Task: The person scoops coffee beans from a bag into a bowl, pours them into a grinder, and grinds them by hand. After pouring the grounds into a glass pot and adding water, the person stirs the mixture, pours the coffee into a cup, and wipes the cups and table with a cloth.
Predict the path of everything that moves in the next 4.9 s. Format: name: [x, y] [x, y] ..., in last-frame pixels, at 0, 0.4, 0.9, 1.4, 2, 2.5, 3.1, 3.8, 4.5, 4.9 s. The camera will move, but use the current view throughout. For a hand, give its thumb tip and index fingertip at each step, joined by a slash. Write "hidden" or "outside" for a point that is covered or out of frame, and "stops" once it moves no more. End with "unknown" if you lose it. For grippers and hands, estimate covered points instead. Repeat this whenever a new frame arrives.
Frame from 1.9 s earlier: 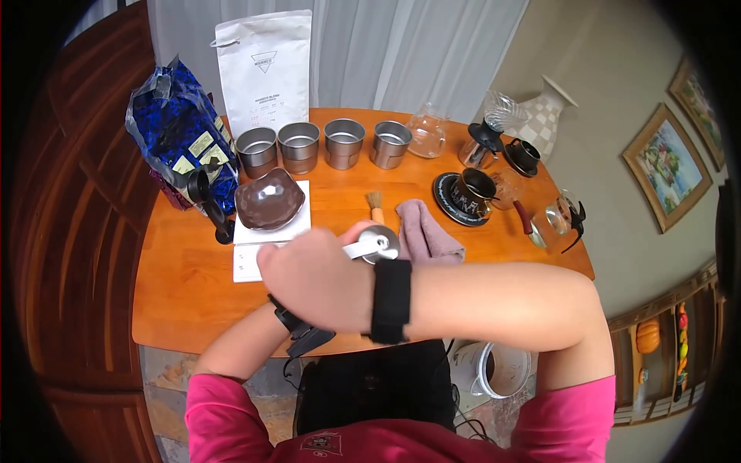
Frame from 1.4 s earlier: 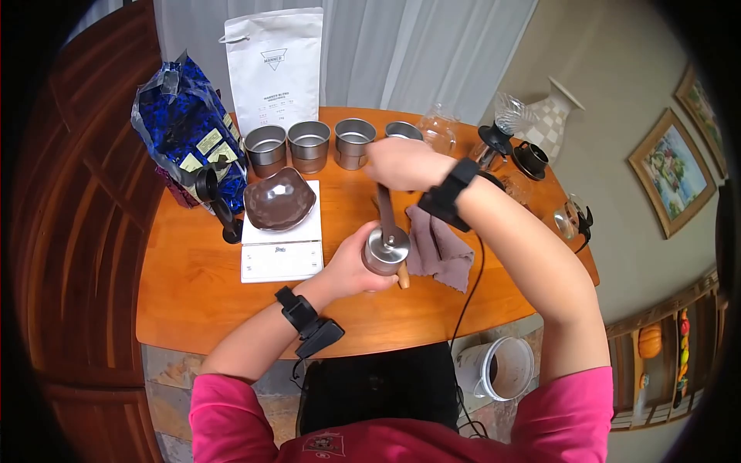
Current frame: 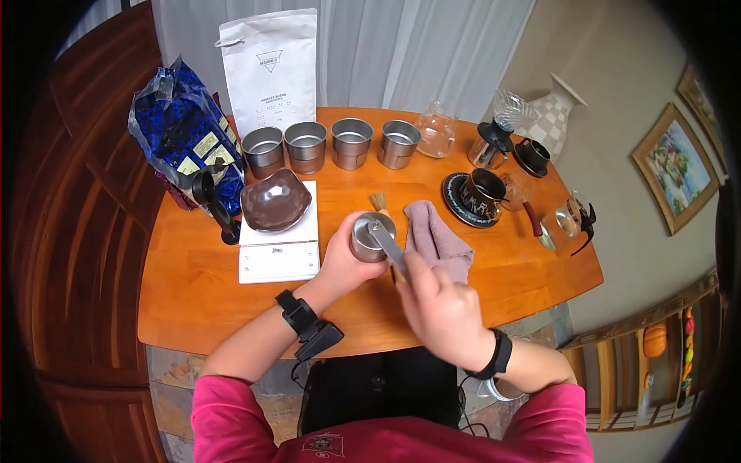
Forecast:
left hand: [391, 261]/[377, 219] [390, 263]/[376, 220] [382, 272]/[380, 237] [388, 267]/[377, 219] [388, 278]/[379, 224] [385, 269]/[377, 229] [390, 268]/[378, 227] [392, 268]/[378, 224] [389, 265]/[387, 246] [388, 267]/[380, 228]
right hand: [406, 288]/[411, 260] [352, 321]/[347, 309] [283, 239]/[285, 226] [368, 161]/[375, 166] [403, 215]/[398, 201] [400, 215]/[399, 200] [416, 239]/[436, 231] [394, 337]/[377, 308] [293, 279]/[290, 265] [300, 199]/[312, 186]

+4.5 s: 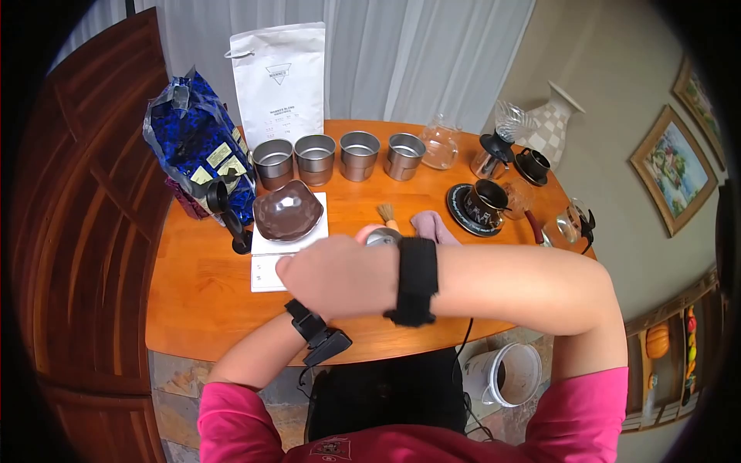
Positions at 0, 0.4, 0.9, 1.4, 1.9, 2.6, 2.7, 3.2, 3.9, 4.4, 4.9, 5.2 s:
steel hand-crank coffee grinder: [383, 241] [384, 251] [393, 257] [386, 254] [389, 254] [390, 252] [389, 253] [392, 255] [396, 258] [389, 260] stops
left hand: [400, 272]/[397, 254] [399, 275]/[391, 238] [402, 284]/[398, 238] [397, 282]/[395, 242] [401, 282]/[396, 241] [404, 279]/[398, 236] [405, 280]/[398, 240] [409, 284]/[408, 256] [406, 286]/[404, 244] [400, 290]/[400, 246] [403, 286]/[401, 246] [402, 284]/[398, 244]
right hand: [309, 286]/[306, 273] [314, 210]/[325, 197] [391, 186]/[390, 191] [404, 220]/[394, 199] [429, 246]/[447, 235] [392, 331]/[385, 303] [375, 332]/[363, 311] [304, 259]/[308, 244] [416, 199]/[421, 199] [423, 238]/[432, 215] [431, 274]/[452, 261] [422, 303]/[427, 262]

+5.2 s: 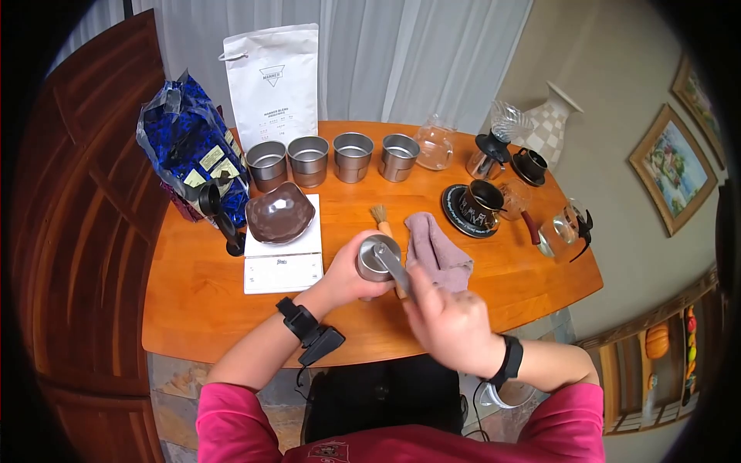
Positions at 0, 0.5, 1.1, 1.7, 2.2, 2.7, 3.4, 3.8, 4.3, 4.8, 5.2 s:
steel hand-crank coffee grinder: [377, 258] [374, 256] [376, 251] [378, 235] [377, 254] [381, 258] [378, 258] [377, 257] [375, 263] [383, 254] [379, 255]
left hand: [393, 286]/[389, 246] [390, 284]/[387, 242] [390, 280]/[386, 231] [384, 294]/[388, 266] [386, 285]/[383, 241] [386, 290]/[390, 244] [389, 290]/[389, 244] [390, 285]/[389, 237] [390, 289]/[390, 263] [387, 288]/[388, 237] [385, 288]/[387, 239]
right hand: [413, 306]/[417, 264] [317, 337]/[311, 312] [354, 325]/[345, 317] [305, 281]/[301, 265] [338, 193]/[352, 184] [405, 220]/[408, 201] [422, 281]/[433, 264] [361, 339]/[350, 319] [300, 231]/[309, 216] [396, 198]/[397, 194] [405, 229]/[407, 207]

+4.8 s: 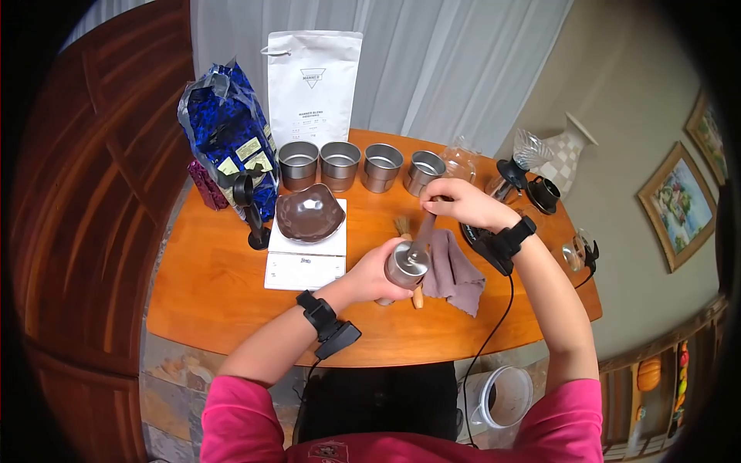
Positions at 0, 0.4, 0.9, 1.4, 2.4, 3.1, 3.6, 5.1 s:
left hand: [409, 296]/[413, 248] [407, 295]/[412, 249] [409, 295]/[411, 249] [411, 296]/[413, 248] [413, 299]/[419, 256] [410, 304]/[423, 263] [413, 310]/[425, 264] [417, 296]/[419, 267]
right hand: [428, 212]/[427, 208] [434, 242]/[436, 221] [445, 288]/[459, 271] [383, 337]/[377, 324] [420, 202]/[431, 204] [435, 250]/[441, 221] [439, 254]/[454, 228] [339, 224]/[352, 214]

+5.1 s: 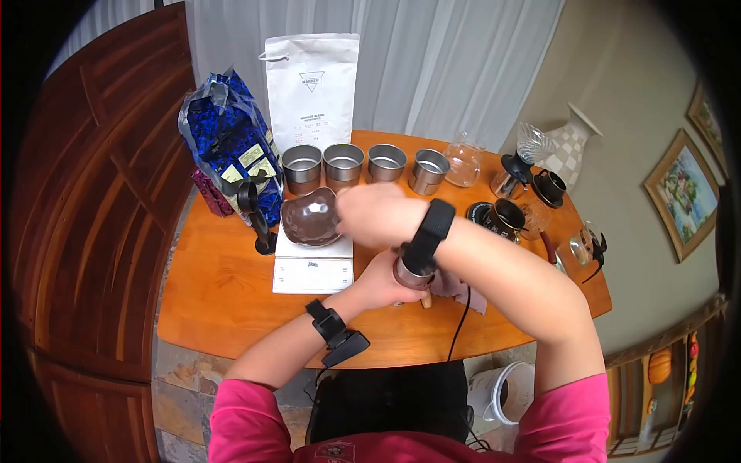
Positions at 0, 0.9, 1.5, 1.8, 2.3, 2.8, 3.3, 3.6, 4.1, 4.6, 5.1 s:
steel hand-crank coffee grinder: [415, 270] [423, 270] [424, 281] [412, 258] [412, 254] [413, 250] [416, 261] [421, 270] [420, 264] [414, 263] [406, 251]
left hand: [424, 296]/[425, 267] [425, 303]/[427, 248] [429, 309]/[433, 263] [426, 285]/[417, 241] [425, 280]/[413, 239] [430, 285]/[421, 246] [423, 291]/[418, 243] [426, 301]/[425, 254] [426, 296]/[417, 240] [428, 291]/[414, 242] [423, 276]/[406, 236]
right hand: [344, 228]/[357, 217] [443, 239]/[440, 215] [452, 254]/[465, 225] [449, 251]/[474, 239] [419, 318]/[428, 294] [335, 257]/[336, 249] [418, 193]/[427, 190] [445, 238]/[439, 219] [442, 239]/[431, 216] [440, 238]/[440, 215] [445, 271]/[461, 247]

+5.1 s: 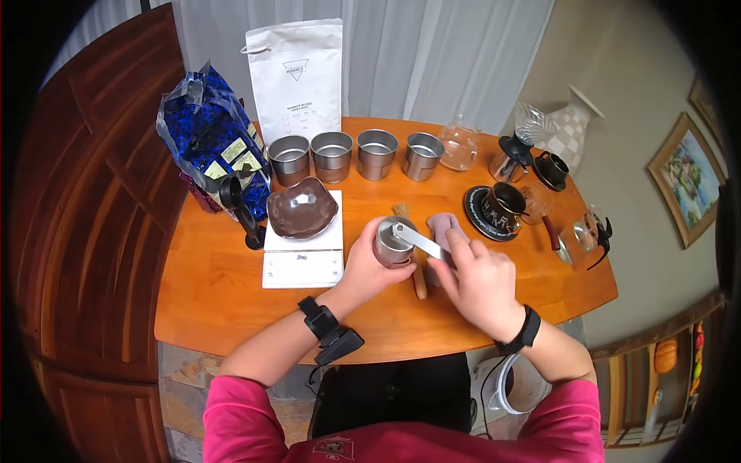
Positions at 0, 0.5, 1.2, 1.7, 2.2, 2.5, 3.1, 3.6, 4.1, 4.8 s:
steel hand-crank coffee grinder: [395, 241] [396, 241] [396, 237] [393, 236] [397, 233] [400, 248] [400, 245] [401, 246] [398, 250] [407, 254]
left hand: [415, 267]/[396, 225] [413, 270]/[396, 224] [413, 272]/[399, 219] [410, 266]/[394, 221] [420, 276]/[408, 236] [414, 271]/[404, 230] [413, 272]/[403, 228] [416, 275]/[406, 230] [414, 274]/[408, 232] [417, 284]/[411, 235]
right hand: [437, 262]/[453, 236] [370, 328]/[357, 312] [363, 314]/[344, 300] [380, 321]/[367, 315] [316, 264]/[313, 254] [329, 198]/[336, 187] [447, 219]/[445, 211] [443, 290]/[447, 259] [339, 306]/[339, 302] [394, 185]/[409, 185]

